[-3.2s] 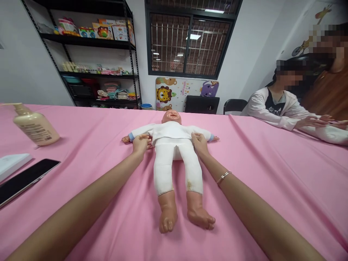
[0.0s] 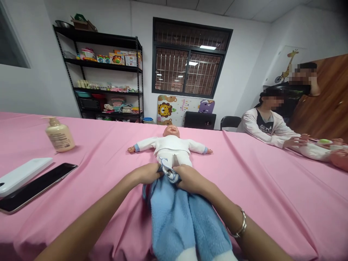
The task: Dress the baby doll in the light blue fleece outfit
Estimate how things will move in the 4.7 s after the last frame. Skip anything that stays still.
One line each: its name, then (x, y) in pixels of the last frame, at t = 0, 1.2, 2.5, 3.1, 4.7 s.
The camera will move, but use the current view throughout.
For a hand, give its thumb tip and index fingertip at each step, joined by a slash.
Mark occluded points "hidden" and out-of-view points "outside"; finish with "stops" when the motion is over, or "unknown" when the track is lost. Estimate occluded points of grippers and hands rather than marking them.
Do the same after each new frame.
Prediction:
light blue fleece overalls: (182, 214) (174, 184) (171, 190) (174, 183) (178, 197)
left hand: (164, 175)/(166, 174) (158, 154)/(159, 152) (161, 148)/(161, 150) (162, 152)/(163, 154) (182, 188)/(188, 191)
right hand: (178, 183)/(173, 181) (176, 171)/(171, 160) unknown

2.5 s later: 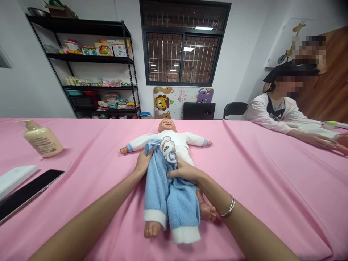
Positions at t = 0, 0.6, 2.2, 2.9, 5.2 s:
baby doll in white top: (175, 146) (175, 146) (168, 152) (172, 147) hidden
light blue fleece overalls: (170, 190) (171, 183) (174, 203) (172, 183) (179, 184)
left hand: (155, 145)/(157, 147) (157, 150)/(159, 151) (178, 191)/(185, 195) (176, 150)/(175, 149) (179, 176)/(185, 147)

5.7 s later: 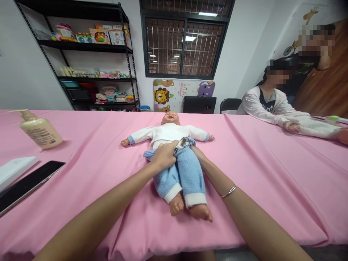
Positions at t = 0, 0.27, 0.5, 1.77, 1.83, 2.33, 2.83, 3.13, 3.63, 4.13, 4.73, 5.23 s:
light blue fleece overalls: (179, 173) (178, 171) (178, 168) (173, 164) (173, 163) (174, 159) (175, 161) (174, 167) (175, 163) stops
left hand: (171, 156)/(180, 149) (171, 155)/(179, 148) (164, 151)/(160, 140) (156, 145)/(156, 145) (156, 147)/(156, 146) (154, 151)/(157, 145) (154, 152)/(159, 145) (147, 152)/(155, 152) (154, 142)/(154, 143) (158, 143)/(157, 140) (159, 144)/(156, 141) (153, 153)/(156, 149)
right hand: (185, 143)/(180, 145) (186, 145)/(183, 147) (191, 147)/(187, 142) (188, 143)/(191, 150) (188, 145)/(188, 149) (190, 148)/(188, 147) unknown

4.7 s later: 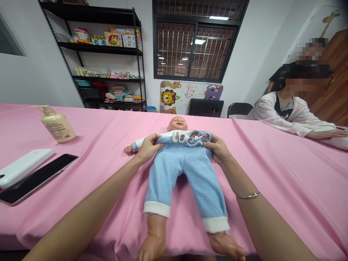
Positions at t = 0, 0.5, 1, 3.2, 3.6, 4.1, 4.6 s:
light blue fleece overalls: (183, 166) (182, 166) (181, 165) (185, 170) (187, 173) (185, 176) (182, 178)
left hand: (166, 144)/(164, 141) (160, 153)/(163, 149) unknown
right hand: (201, 143)/(203, 137) (194, 147)/(195, 152) (196, 148)/(194, 145) (135, 138)/(129, 135) (160, 124)/(163, 130) (154, 130)/(160, 132) (163, 124)/(166, 127)

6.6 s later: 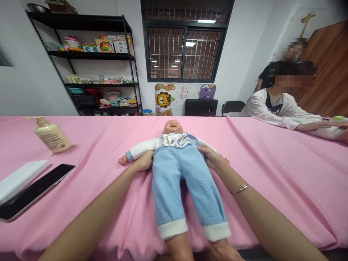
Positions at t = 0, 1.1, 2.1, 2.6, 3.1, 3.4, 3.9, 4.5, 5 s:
left hand: (156, 161)/(159, 162) (165, 151)/(164, 151) (164, 147)/(160, 143) (156, 145)/(154, 140) unknown
right hand: (195, 148)/(191, 142) (195, 148)/(193, 149) (199, 150)/(195, 147) (198, 156)/(201, 156) (203, 141)/(205, 145) (212, 152)/(214, 142) (203, 137)/(209, 124) (199, 137)/(198, 144) unknown

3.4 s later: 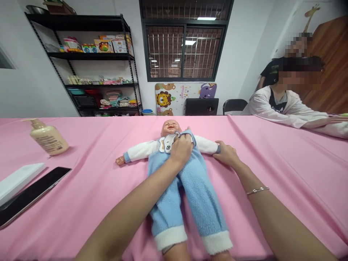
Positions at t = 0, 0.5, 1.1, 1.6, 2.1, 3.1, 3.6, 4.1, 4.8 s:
light blue fleece overalls: (183, 178) (183, 179) (184, 179) (181, 178) (181, 178) (181, 180) (183, 179) (181, 176) (179, 168)
left hand: (191, 141)/(190, 129) (195, 142)/(197, 130) (193, 149)/(196, 145) (187, 135)/(186, 130) (186, 124)/(184, 124) (164, 151)/(161, 158) (159, 163)/(159, 163) (160, 161)/(163, 162) (152, 153)/(157, 150)
right hand: (214, 153)/(216, 143) (204, 138)/(210, 124) (200, 138)/(199, 145) unknown

